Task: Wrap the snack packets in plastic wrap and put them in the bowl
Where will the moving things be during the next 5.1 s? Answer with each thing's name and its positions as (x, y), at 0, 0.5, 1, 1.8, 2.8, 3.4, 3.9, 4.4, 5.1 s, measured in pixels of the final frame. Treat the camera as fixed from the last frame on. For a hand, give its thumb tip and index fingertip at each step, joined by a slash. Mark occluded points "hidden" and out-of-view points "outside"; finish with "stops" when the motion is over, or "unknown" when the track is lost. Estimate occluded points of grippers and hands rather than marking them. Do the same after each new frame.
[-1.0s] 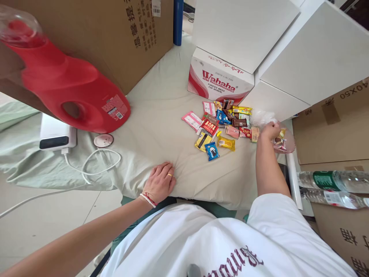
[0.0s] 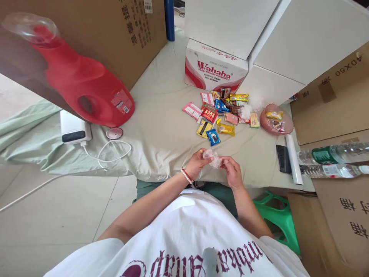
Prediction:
clear plastic wrap sheet: (213, 159) (206, 158) (208, 155) (211, 162) (212, 162) (203, 162) (200, 161) (204, 161) (200, 161)
left hand: (216, 158)/(209, 156) (199, 145)/(200, 148) (204, 142)/(205, 147) (204, 151)/(201, 154) (201, 152)/(202, 150) (184, 141)/(183, 150) (183, 144)/(179, 143) (193, 146)/(188, 154) (185, 157)/(189, 151)
right hand: (225, 159)/(219, 161) (216, 168)/(216, 168) (215, 163)/(214, 162) (224, 154)/(222, 157) (217, 166)/(223, 154) (221, 148)/(219, 153) (221, 150)/(219, 153) (220, 152)/(217, 155) (216, 149)/(215, 153)

